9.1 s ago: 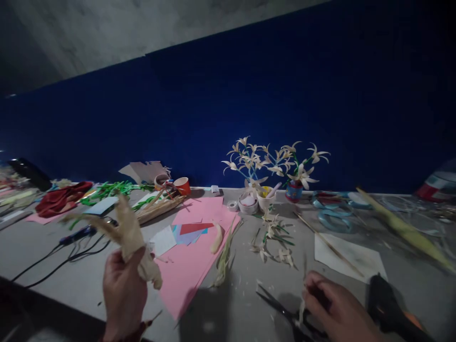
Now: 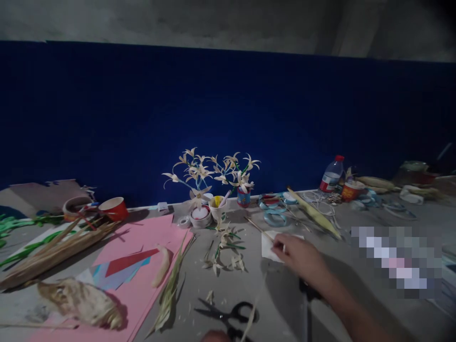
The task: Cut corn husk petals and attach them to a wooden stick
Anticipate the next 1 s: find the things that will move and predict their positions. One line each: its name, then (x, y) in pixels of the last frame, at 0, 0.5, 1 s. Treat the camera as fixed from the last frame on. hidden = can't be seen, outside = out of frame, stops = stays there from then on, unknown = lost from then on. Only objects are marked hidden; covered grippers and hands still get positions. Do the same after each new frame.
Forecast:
thin wooden stick: (265, 235) (269, 229) (272, 225)

